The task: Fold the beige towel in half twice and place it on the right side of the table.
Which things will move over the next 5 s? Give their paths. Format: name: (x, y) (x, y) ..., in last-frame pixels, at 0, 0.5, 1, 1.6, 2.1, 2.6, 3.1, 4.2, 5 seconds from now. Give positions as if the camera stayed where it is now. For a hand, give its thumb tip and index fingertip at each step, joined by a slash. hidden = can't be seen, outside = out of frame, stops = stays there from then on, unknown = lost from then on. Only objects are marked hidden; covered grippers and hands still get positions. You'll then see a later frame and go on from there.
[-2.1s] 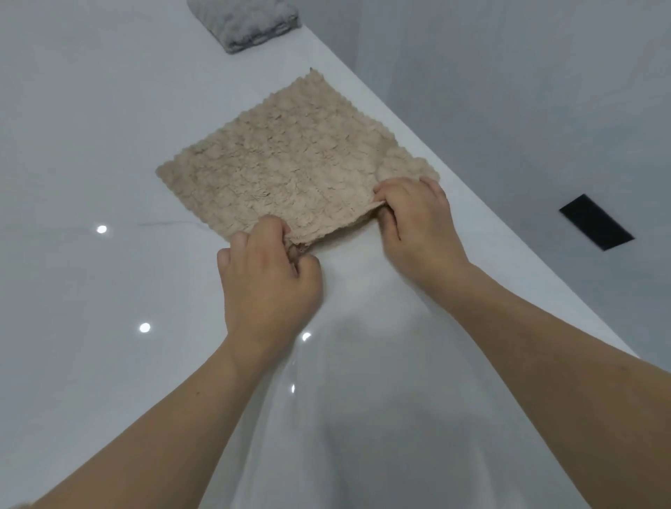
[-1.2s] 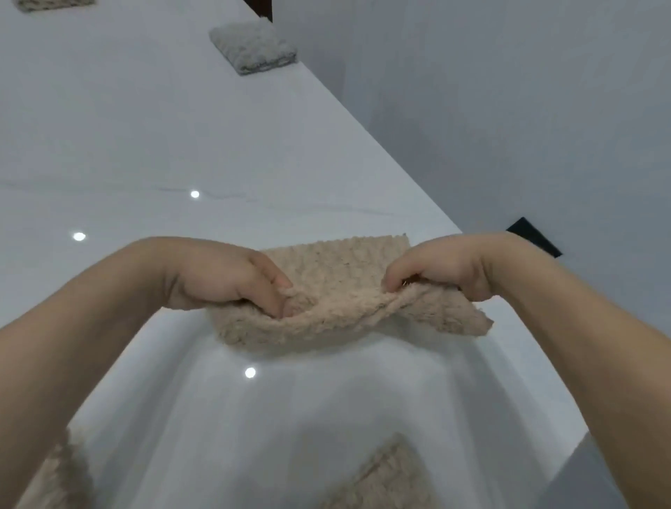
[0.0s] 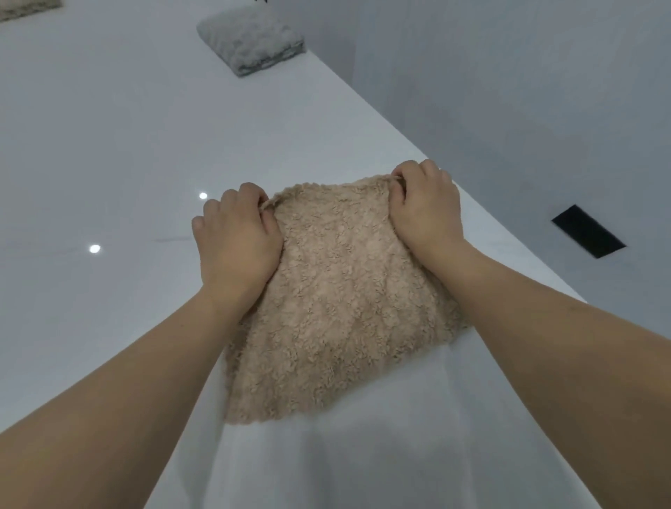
beige textured towel: (338, 294) (339, 273) (344, 283) (365, 375) (345, 317) (330, 320) (331, 317) (323, 322) (386, 339)
left hand: (260, 204)/(258, 201) (357, 403)/(348, 351) (287, 360)/(310, 336) (307, 428)/(298, 440) (257, 292)/(257, 296) (243, 287)/(232, 290) (237, 290)/(246, 286) (218, 378)/(246, 354) (436, 286)/(443, 297)
right hand: (398, 178)/(398, 178) (429, 297)/(453, 321) (449, 321)/(437, 327) (520, 363)/(524, 371) (429, 230)/(429, 241) (428, 249)/(434, 237) (416, 228)/(413, 188) (393, 283)/(410, 238) (484, 320)/(459, 309)

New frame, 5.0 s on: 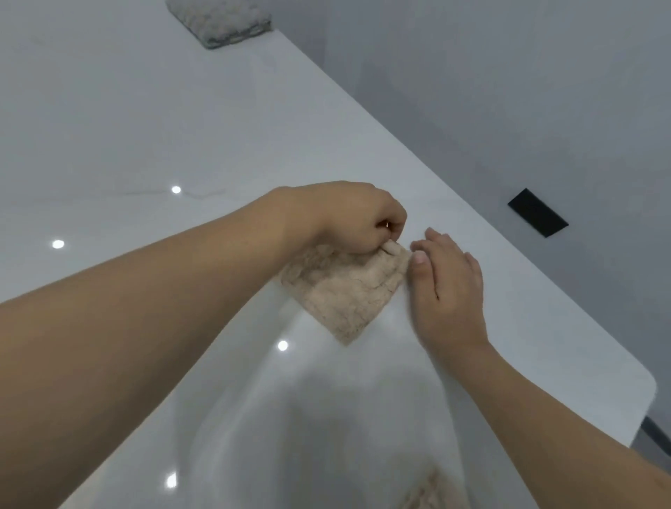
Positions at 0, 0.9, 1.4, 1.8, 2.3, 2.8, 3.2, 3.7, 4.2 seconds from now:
beige textured towel: (344, 278) (349, 264) (341, 265) (336, 269) (328, 265) (330, 266) (333, 264) (323, 258) (326, 262)
left hand: (385, 227)/(392, 238) (345, 195)/(323, 184) (318, 230)/(314, 210) (295, 221)/(313, 206) (287, 239)/(287, 235) (296, 234)/(285, 240) (275, 267)/(266, 249) (346, 323)/(346, 315) (333, 346)/(345, 329)
right hand: (425, 255)/(408, 253) (404, 244)/(411, 253) (376, 244)/(369, 212) (339, 241)/(325, 209) (340, 239)/(325, 207) (340, 238)/(326, 208) (352, 232)/(335, 204) stops

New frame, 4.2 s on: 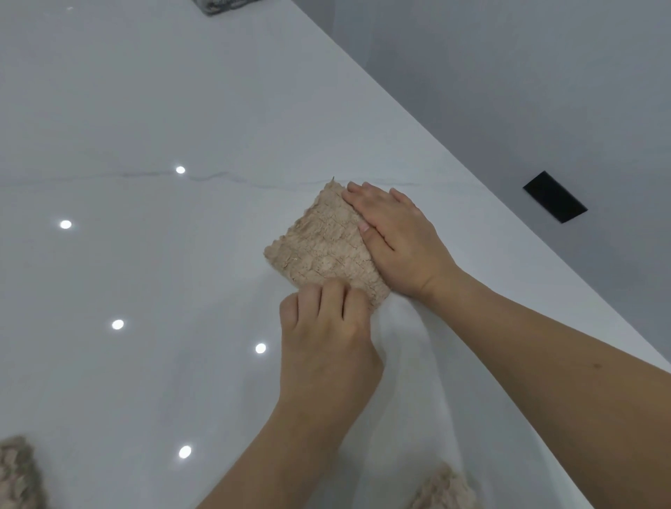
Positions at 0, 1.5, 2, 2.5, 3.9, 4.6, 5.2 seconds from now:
beige textured towel: (334, 250) (354, 252) (365, 242) (426, 154) (393, 168) (394, 169) (403, 161)
left hand: (342, 338)/(354, 321) (328, 195)/(302, 222) (360, 176)/(368, 190) (385, 88)/(390, 117) (346, 152)/(340, 146) (347, 153)/(339, 147) (325, 183)/(293, 161)
right hand: (365, 219)/(345, 191) (385, 213)/(398, 228) (416, 189)/(409, 199) (451, 109)/(448, 78) (402, 149)/(397, 117) (405, 150)/(398, 120) (409, 182)/(400, 140)

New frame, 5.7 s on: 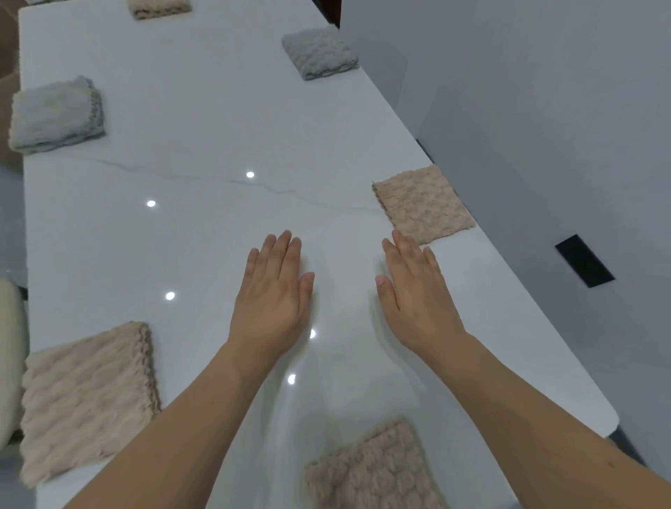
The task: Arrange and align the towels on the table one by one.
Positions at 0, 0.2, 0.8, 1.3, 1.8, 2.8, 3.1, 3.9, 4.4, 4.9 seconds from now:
beige basket-weave towel: (375, 474) (375, 474) (375, 474) (376, 462) (371, 460) (391, 489) (374, 493) (371, 500) (355, 501) (355, 501)
left hand: (304, 272)/(291, 243) (306, 292)/(293, 261) (306, 371)/(291, 336) (306, 485)/(285, 431) (335, 506)/(307, 449) (360, 473)/(372, 413) (388, 454)/(410, 405) (384, 462)/(409, 426) (345, 420)/(360, 366) (158, 387)/(163, 330)
right hand: (385, 274)/(387, 241) (385, 301)/(384, 267) (408, 365)/(400, 327) (418, 459)/(406, 407) (401, 476)/(392, 418) (484, 501)/(502, 460) outside/(486, 500) (416, 501)/(461, 477) (388, 448)/(428, 410) (210, 393)/(241, 338)

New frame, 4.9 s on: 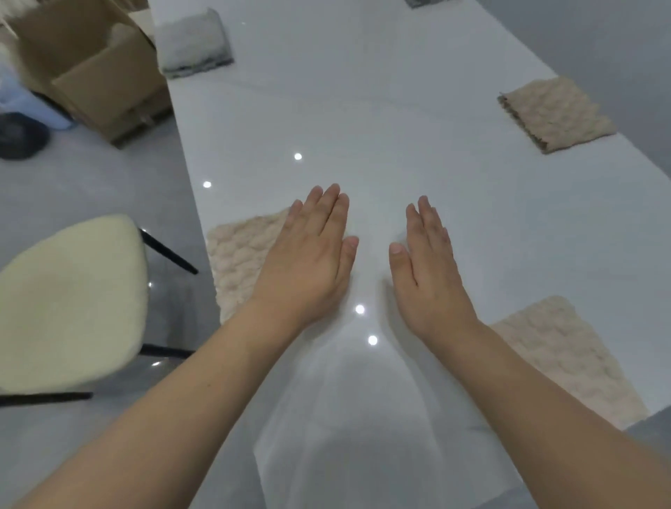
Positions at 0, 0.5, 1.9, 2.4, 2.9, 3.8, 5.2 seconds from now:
beige scalloped-edge towel: (246, 262) (270, 266) (279, 276) (278, 276) (257, 265) (264, 271) (264, 271)
left hand: (351, 235)/(338, 197) (199, 246)/(194, 226) (259, 235)/(270, 208) (258, 232)/(276, 207) (265, 198)/(301, 198) (291, 209)/(320, 183) (483, 176)/(471, 144)
right hand: (398, 244)/(411, 206) (292, 232)/(295, 200) (285, 254)/(296, 222) (312, 249)/(339, 226) (287, 272)/(334, 269) (315, 248)/(364, 231) (547, 195)/(550, 164)

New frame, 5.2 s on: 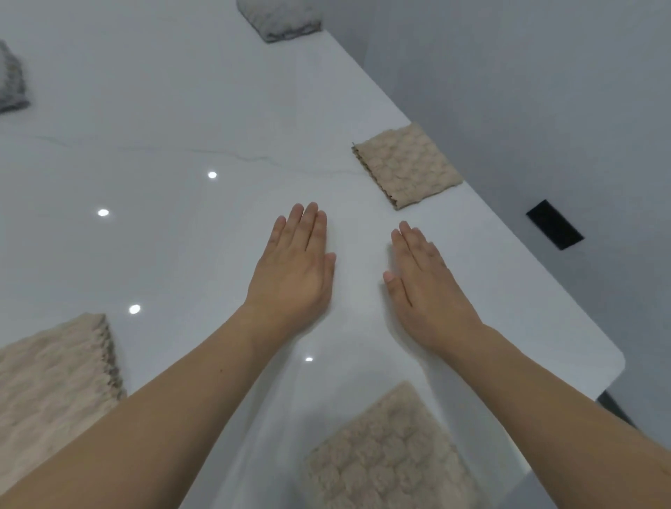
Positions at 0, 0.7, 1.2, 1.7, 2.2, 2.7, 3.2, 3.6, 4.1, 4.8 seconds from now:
left hand: (328, 249)/(317, 210) (374, 166)/(349, 148) (396, 129)/(370, 117) (395, 130)/(369, 118) (393, 157)/(368, 137) (393, 112)/(395, 108) (412, 117)/(423, 120) (413, 137)/(423, 134) (409, 146)/(420, 134) (361, 139)/(350, 119)
right hand: (391, 269)/(397, 230) (458, 145)/(450, 122) (428, 136)/(416, 118) (423, 135)/(412, 114) (420, 145)/(416, 121) (459, 146)/(484, 143) (446, 145)/(472, 147) (433, 151)/(464, 148) (421, 164)/(450, 150) (411, 161)/(438, 137)

